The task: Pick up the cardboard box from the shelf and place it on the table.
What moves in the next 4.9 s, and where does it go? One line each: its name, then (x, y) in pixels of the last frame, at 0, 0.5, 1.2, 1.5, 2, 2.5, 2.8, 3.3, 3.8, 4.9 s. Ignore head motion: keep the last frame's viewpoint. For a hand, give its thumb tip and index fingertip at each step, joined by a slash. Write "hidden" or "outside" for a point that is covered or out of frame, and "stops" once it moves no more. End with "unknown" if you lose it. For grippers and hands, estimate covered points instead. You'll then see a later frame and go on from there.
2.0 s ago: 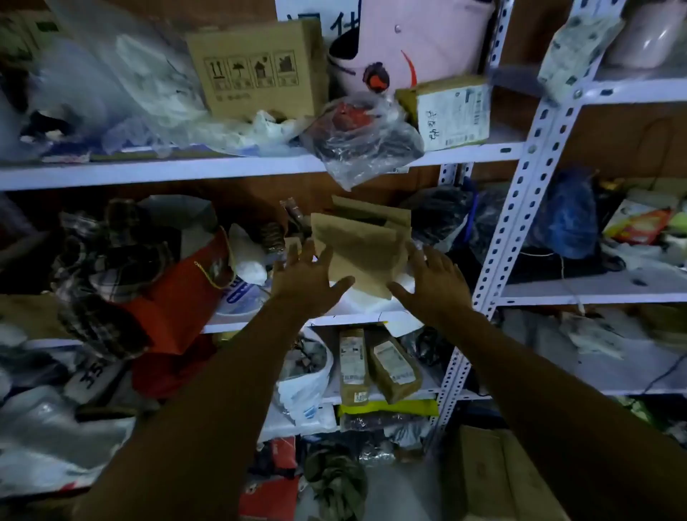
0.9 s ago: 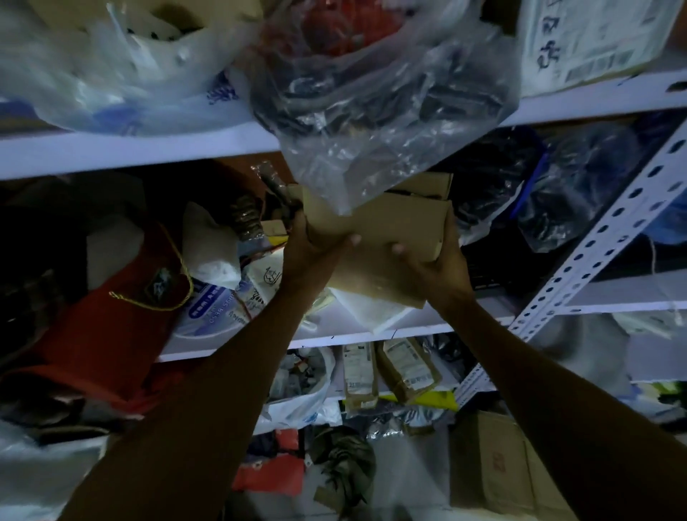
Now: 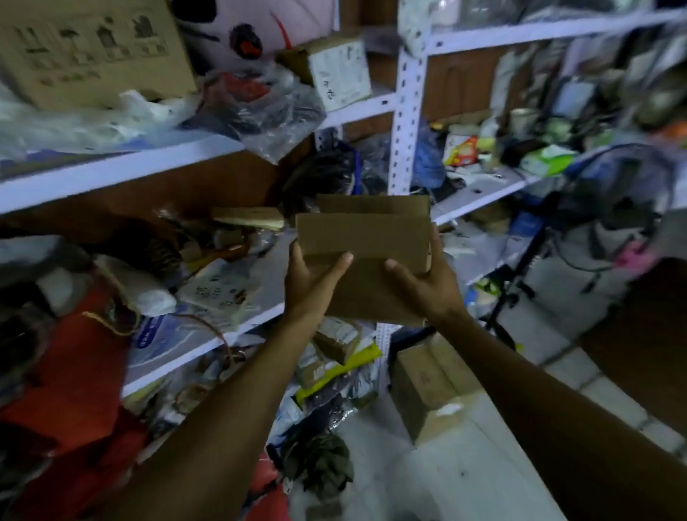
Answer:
small brown cardboard box: (365, 258) outside hidden hidden hidden hidden hidden hidden hidden hidden
left hand: (352, 253)/(314, 233) outside/(659, 313) unknown
right hand: (385, 258)/(422, 214) outside unknown

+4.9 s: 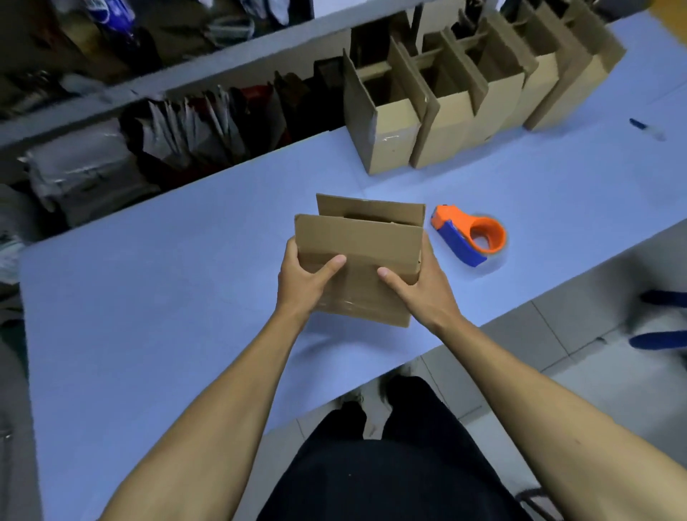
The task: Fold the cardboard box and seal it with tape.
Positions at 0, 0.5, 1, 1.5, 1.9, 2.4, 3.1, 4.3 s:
small brown cardboard box: (360, 260) (366, 211) (330, 237) (318, 258) (344, 255) (338, 257) (345, 241) (363, 225)
orange and blue tape dispenser: (469, 235) (469, 235) (469, 235) (469, 235) (469, 235) (469, 235) (469, 235) (438, 171)
left hand: (344, 254)/(314, 234) (324, 202)/(312, 206) (297, 227)/(278, 226) (289, 241)/(273, 248) (326, 231)/(300, 229) (329, 244)/(293, 233) (327, 237)/(299, 206) (317, 219)/(295, 219)
right hand: (378, 266)/(403, 226) (378, 244)/(396, 202) (385, 221)/(389, 209) (345, 247)/(332, 238) (337, 246)/(357, 213) (334, 243)/(348, 211) (354, 284)/(344, 220) (443, 177)/(436, 160)

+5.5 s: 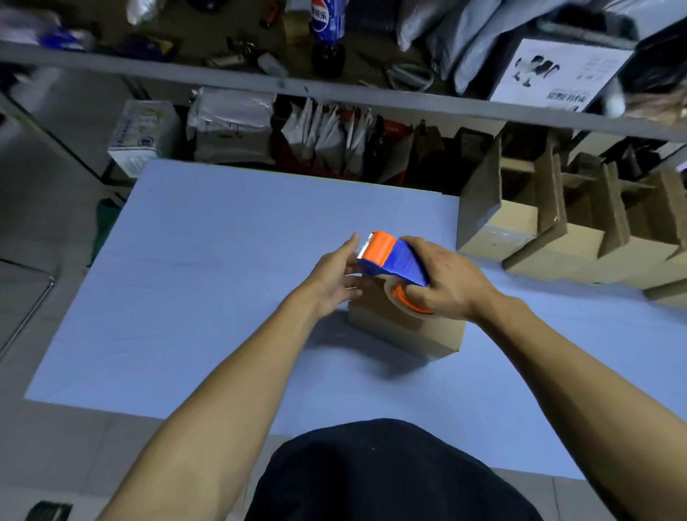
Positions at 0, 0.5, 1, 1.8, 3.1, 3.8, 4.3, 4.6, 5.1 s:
small brown cardboard box: (406, 318) (406, 318) (406, 318) (406, 318) (406, 318) (410, 311) (419, 313) stops
orange and blue tape dispenser: (399, 271) (396, 270) (400, 279) (425, 288) (415, 285) (416, 287) (436, 298) (480, 320) (478, 328)
left hand: (358, 235)/(372, 261) (359, 254)/(369, 258) (354, 257)/(355, 262) (341, 263)/(348, 262) (342, 271)/(351, 270) (362, 261)/(368, 266) (375, 263)/(380, 284) (374, 264)/(379, 280) (356, 242)/(347, 234)
right hand: (399, 281)/(397, 241) (395, 277)/(396, 237) (396, 285)/(399, 239) (419, 293)/(421, 253) (413, 291)/(416, 255) (415, 291)/(419, 262) (435, 304)/(434, 259) (479, 328)/(476, 275) (479, 339)/(477, 292)

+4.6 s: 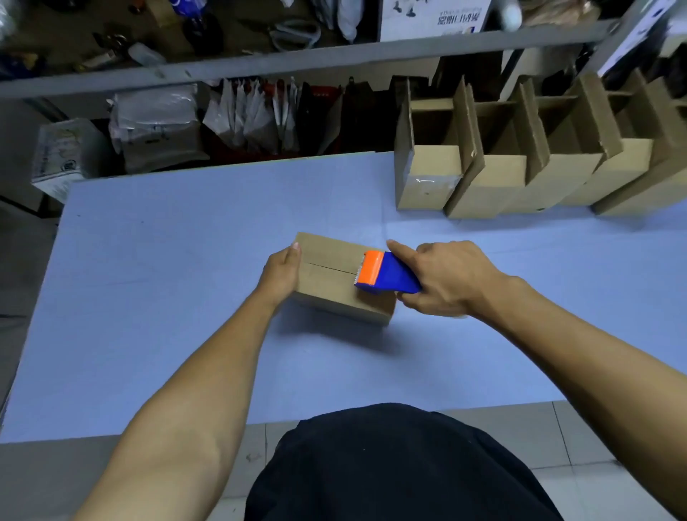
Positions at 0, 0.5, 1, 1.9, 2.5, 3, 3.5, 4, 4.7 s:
small brown cardboard box: (343, 277) (343, 277) (349, 278) (357, 277) (365, 278) (364, 278) (363, 277) (365, 278) (358, 275)
orange and blue tape dispenser: (395, 275) (399, 283) (415, 288) (432, 297) (446, 298) (440, 304) (424, 303) (446, 311) (442, 296)
left hand: (297, 241)/(310, 256) (267, 224)/(262, 217) (348, 248)/(340, 226) (391, 270)/(396, 247) (392, 265)/(396, 260) (400, 271)/(393, 253) (406, 274)/(394, 251) (403, 274)/(392, 254) (400, 279)/(393, 248)
right hand: (396, 283)/(386, 231) (404, 294)/(395, 247) (422, 303)/(418, 254) (434, 313)/(433, 275) (451, 315)/(450, 283) (441, 321)/(443, 282) (427, 317)/(429, 279) (436, 324)/(446, 272) (410, 289)/(416, 279)

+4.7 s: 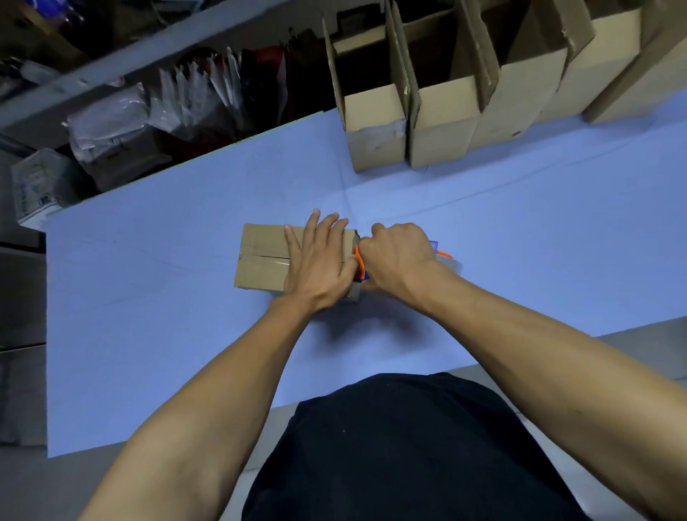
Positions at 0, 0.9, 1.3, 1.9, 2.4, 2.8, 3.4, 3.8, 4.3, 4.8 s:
small brown cardboard box: (297, 261) (295, 264) (291, 276) (314, 346) (306, 342) stops
orange and blue tape dispenser: (399, 263) (407, 268) (396, 246) (376, 273) (361, 253) (361, 265) (383, 287) (381, 295) stops
left hand: (351, 254)/(343, 220) (354, 256)/(348, 234) (348, 259)/(337, 237) (313, 252)/(306, 284) (306, 219)/(319, 242) (312, 242)/(318, 253) (284, 246)/(282, 266) (289, 251)/(292, 270) (301, 255)/(301, 276) (294, 260)/(310, 275)
right hand: (363, 262)/(370, 250) (365, 274)/(367, 262) (378, 259)/(391, 239) (336, 251)/(344, 233) (316, 237)/(316, 209) (317, 246)/(323, 210) (376, 298)/(363, 241) (379, 309)/(367, 253) (386, 312)/(374, 261) (379, 312)/(369, 259)

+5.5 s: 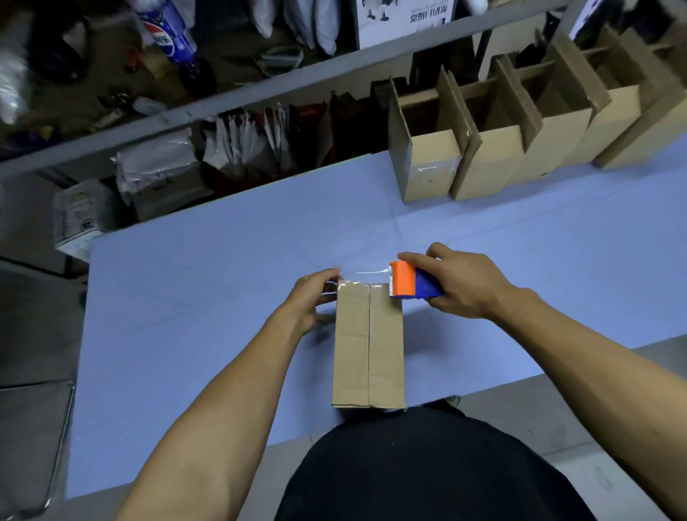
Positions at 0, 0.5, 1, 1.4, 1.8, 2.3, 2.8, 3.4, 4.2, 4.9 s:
small brown cardboard box: (369, 344) (345, 334) (340, 334) (347, 332) (355, 332) (362, 334) (367, 334) (373, 336) (380, 335) (353, 266)
orange and blue tape dispenser: (424, 281) (416, 283) (415, 288) (403, 274) (415, 282) (437, 277) (444, 281) (450, 277) (447, 267) (447, 267)
left hand: (340, 272)/(342, 284) (337, 257)/(337, 270) (327, 250)/(334, 269) (324, 271)/(327, 297) (326, 271)/(332, 299) (333, 271)/(340, 298) (338, 269)/(317, 264) (336, 277)/(345, 302) (347, 282)/(343, 280) (330, 232)/(330, 229)
right hand: (429, 290)/(403, 247) (423, 294)/(398, 250) (418, 302)/(401, 254) (407, 283)/(385, 240) (411, 297)/(399, 246) (433, 297)/(421, 251) (420, 297)/(421, 252) (417, 287)/(414, 280) (406, 267)/(398, 269) (377, 220)/(379, 227)

